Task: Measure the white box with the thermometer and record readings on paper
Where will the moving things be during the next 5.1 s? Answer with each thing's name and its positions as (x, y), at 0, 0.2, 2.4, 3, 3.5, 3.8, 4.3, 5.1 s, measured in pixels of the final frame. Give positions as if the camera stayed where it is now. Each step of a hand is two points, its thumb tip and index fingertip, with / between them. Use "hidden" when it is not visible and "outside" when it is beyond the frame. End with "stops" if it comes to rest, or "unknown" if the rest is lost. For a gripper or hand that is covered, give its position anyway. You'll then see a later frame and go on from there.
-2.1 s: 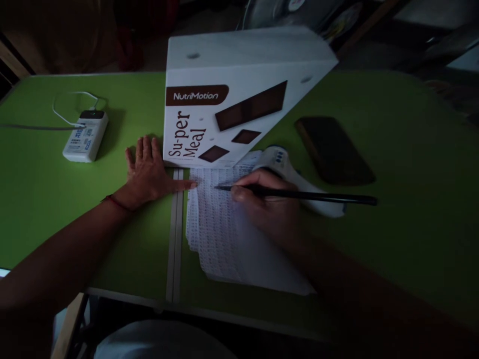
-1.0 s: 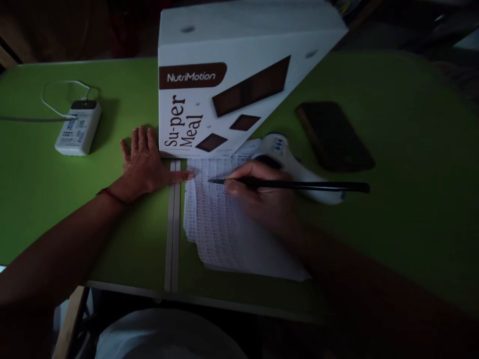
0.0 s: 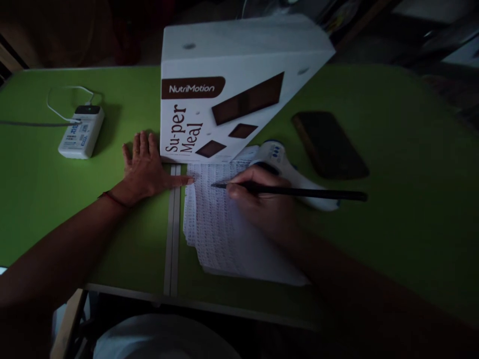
white NutriMotion Super Meal box: (227, 91) (227, 91) (233, 127) (236, 127) (237, 127) (238, 127) (233, 130) (219, 112)
black pen: (288, 191) (287, 192) (266, 231) stops
white and blue infrared thermometer: (293, 176) (293, 176) hidden (276, 166) (277, 166) (284, 165) (280, 169) (293, 154)
left hand: (195, 182)/(156, 134) (196, 181)/(155, 135) (202, 162)/(180, 142) (203, 166)/(184, 145) (204, 168)/(185, 145) (208, 172)/(193, 146) (204, 170)/(188, 145) (205, 164)/(184, 146)

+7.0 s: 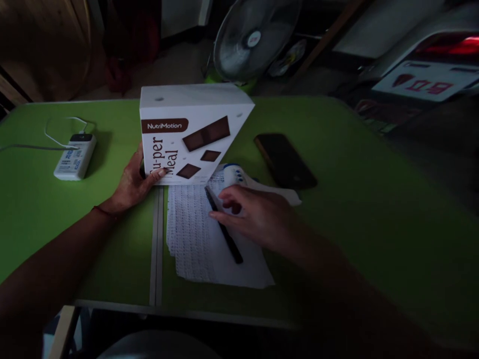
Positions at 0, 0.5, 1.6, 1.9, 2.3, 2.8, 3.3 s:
black pen: (224, 226) (251, 219) (250, 197) (250, 199) (252, 198) stops
right hand: (215, 209)/(219, 203) (229, 198)/(220, 186) (209, 196)/(210, 200) (209, 198)/(211, 202) stops

